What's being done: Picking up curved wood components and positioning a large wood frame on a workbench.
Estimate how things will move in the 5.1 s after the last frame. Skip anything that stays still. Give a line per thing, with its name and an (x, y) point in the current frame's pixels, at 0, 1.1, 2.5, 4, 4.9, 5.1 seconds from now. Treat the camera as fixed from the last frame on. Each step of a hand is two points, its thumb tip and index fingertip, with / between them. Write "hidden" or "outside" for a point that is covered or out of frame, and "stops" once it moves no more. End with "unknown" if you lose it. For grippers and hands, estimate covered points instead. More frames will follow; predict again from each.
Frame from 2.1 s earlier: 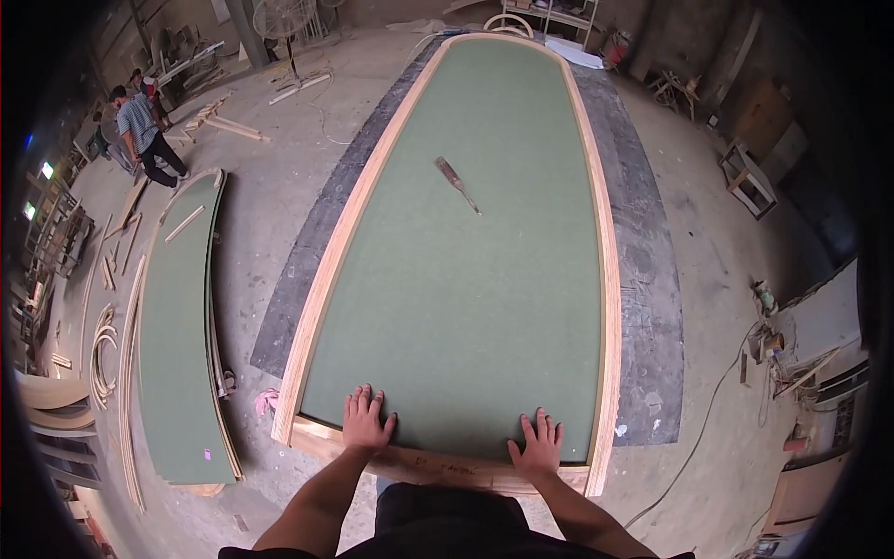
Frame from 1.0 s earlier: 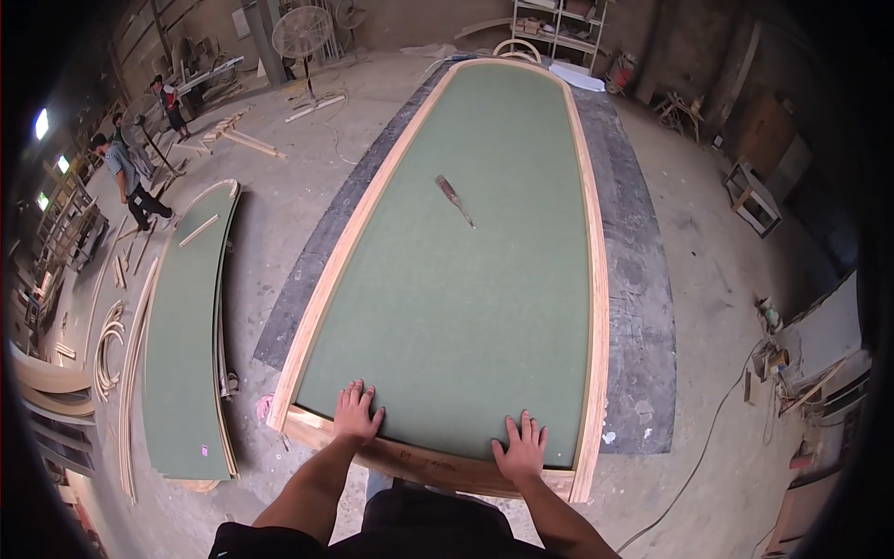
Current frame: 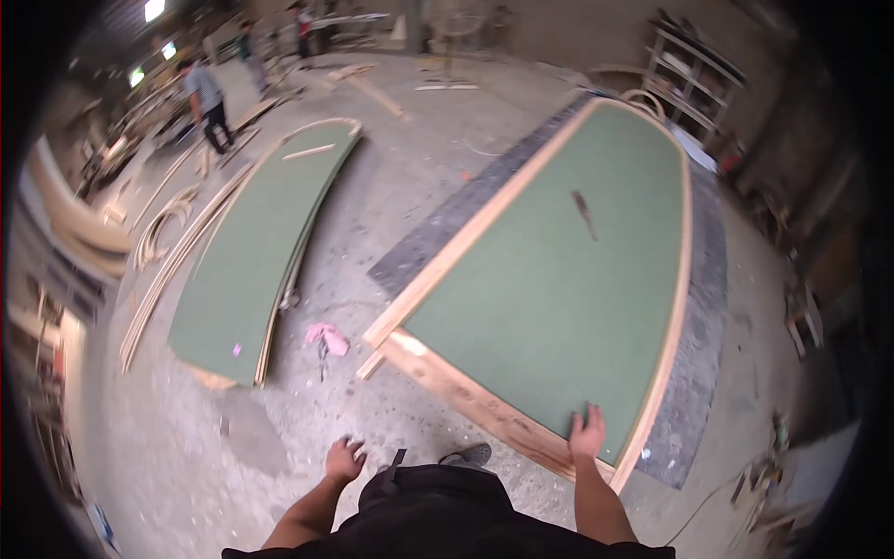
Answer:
left hand: (366, 456)/(362, 446) (313, 521)/(317, 522) (232, 369)/(237, 372) (299, 216)/(299, 222) (350, 143)/(347, 151) (354, 156)/(352, 163)
right hand: (576, 419)/(590, 407) (428, 392)/(437, 377) (382, 296)/(399, 283) (421, 217)/(422, 222) (442, 162)/(441, 162) (449, 171)/(448, 172)

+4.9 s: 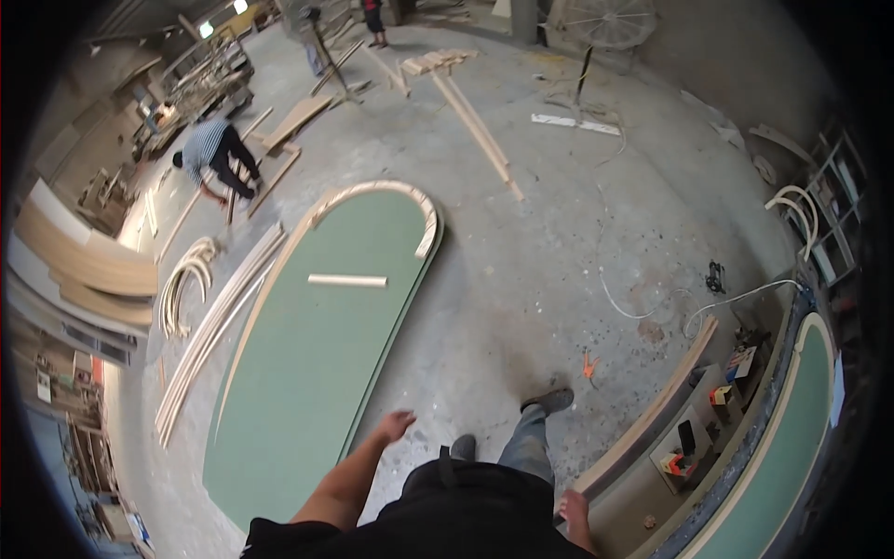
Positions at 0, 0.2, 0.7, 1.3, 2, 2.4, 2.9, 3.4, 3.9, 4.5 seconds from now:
long straight plywood strip: (765, 454) (765, 454) (765, 454) (765, 454) (765, 454) (765, 454) (765, 454) (768, 464) (755, 475) (737, 477)
left hand: (415, 419)/(411, 415) (422, 437)/(418, 438) (530, 301)/(526, 299) (579, 231)/(576, 235) (683, 263)/(677, 264) (744, 299)/(744, 299) (790, 341)/(799, 343) (787, 345)/(796, 349) stops
right hand: (566, 492)/(564, 494) (571, 483)/(569, 488) (665, 373)/(661, 376) (628, 410)/(625, 409) (667, 398)/(659, 403) (756, 407)/(751, 414) (766, 395)/(761, 403) (775, 392)/(783, 405) (779, 386)/(782, 395) (783, 378)/(784, 386)

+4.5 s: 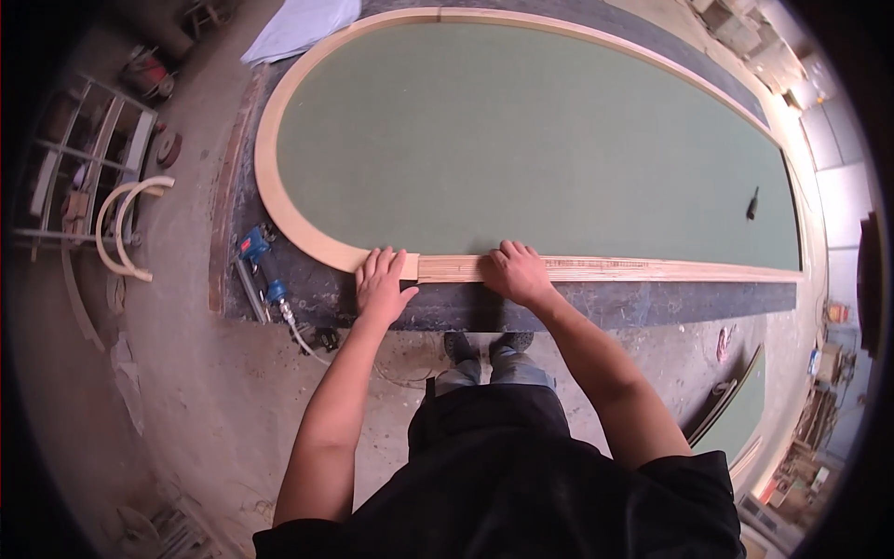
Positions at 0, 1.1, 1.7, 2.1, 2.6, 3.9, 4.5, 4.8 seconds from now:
long straight plywood strip: (650, 270) (668, 267) (651, 261) (651, 261) (651, 261) (651, 261) (651, 261) (789, 279)
left hand: (416, 291)/(403, 251) (404, 285)/(400, 255) (422, 285)/(418, 254) (416, 285)/(411, 255) (412, 277)/(410, 238) (767, 315)/(771, 308) (784, 284)/(787, 271) (785, 282)/(789, 267)
right hand: (491, 277)/(497, 260) (480, 271)/(484, 261) (573, 382)/(589, 366) (561, 443)/(578, 438) (561, 445)/(566, 445) (687, 437)/(683, 437) (746, 416)/(743, 416) (774, 388)/(770, 389)

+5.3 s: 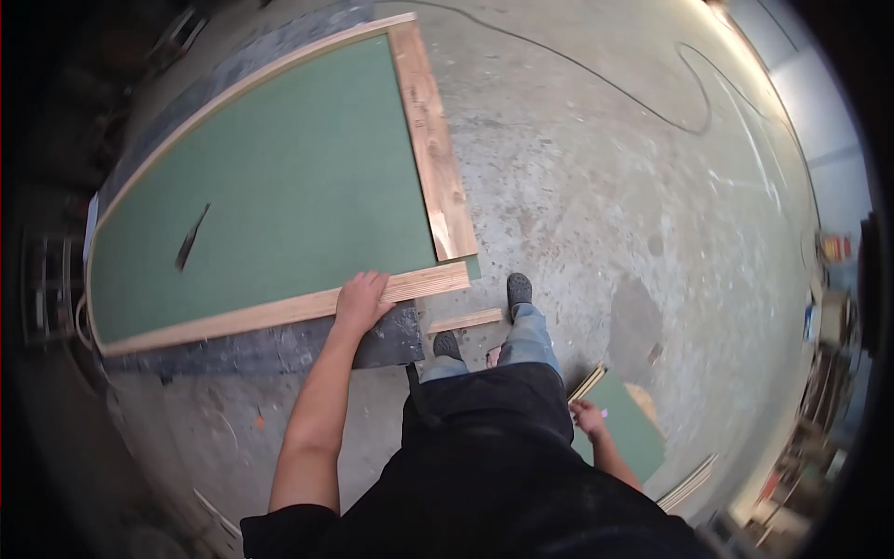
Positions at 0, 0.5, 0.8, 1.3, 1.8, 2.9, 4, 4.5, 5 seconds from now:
long straight plywood strip: (244, 320) (231, 327) (251, 313) (226, 325) (227, 321) (225, 323) (216, 324) stops
left hand: (392, 303)/(385, 274) (414, 305)/(388, 285) (452, 292)/(441, 297) (447, 268)/(426, 276) (446, 267)/(422, 281) (509, 399)/(506, 402) (507, 422)/(500, 421) (506, 419)/(499, 418) (507, 412)/(500, 413)
right hand: (569, 403)/(569, 401) (540, 257)/(534, 248) (475, 268)/(484, 281) (463, 257)/(468, 272) (459, 250)/(463, 264) (458, 251)/(465, 264) (452, 221)/(463, 230) (451, 221)/(462, 230) (497, 222)/(498, 232)

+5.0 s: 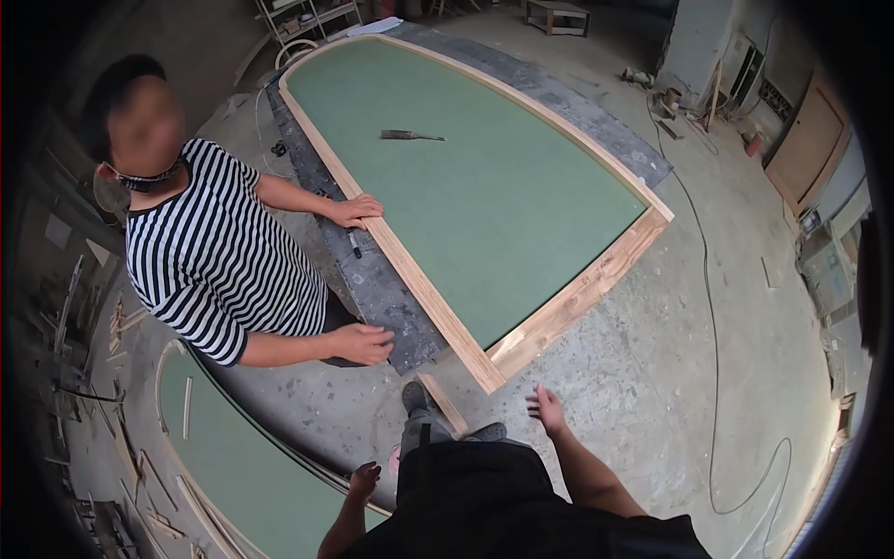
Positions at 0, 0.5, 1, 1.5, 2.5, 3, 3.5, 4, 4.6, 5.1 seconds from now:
left hand: (379, 466)/(375, 462) (421, 446)/(415, 440) (463, 456)/(456, 447) (519, 431)/(510, 426) (553, 394)/(545, 397) (568, 345)/(545, 322) (544, 342)/(533, 307) (545, 341)/(536, 311) (543, 341)/(533, 311) (542, 332)/(534, 310)
right hand: (540, 386)/(532, 391) (592, 456)/(585, 462) (627, 430)/(619, 435) (657, 386)/(653, 392) (641, 225)/(647, 206) (634, 237)/(630, 215) (628, 273)/(607, 245) stops

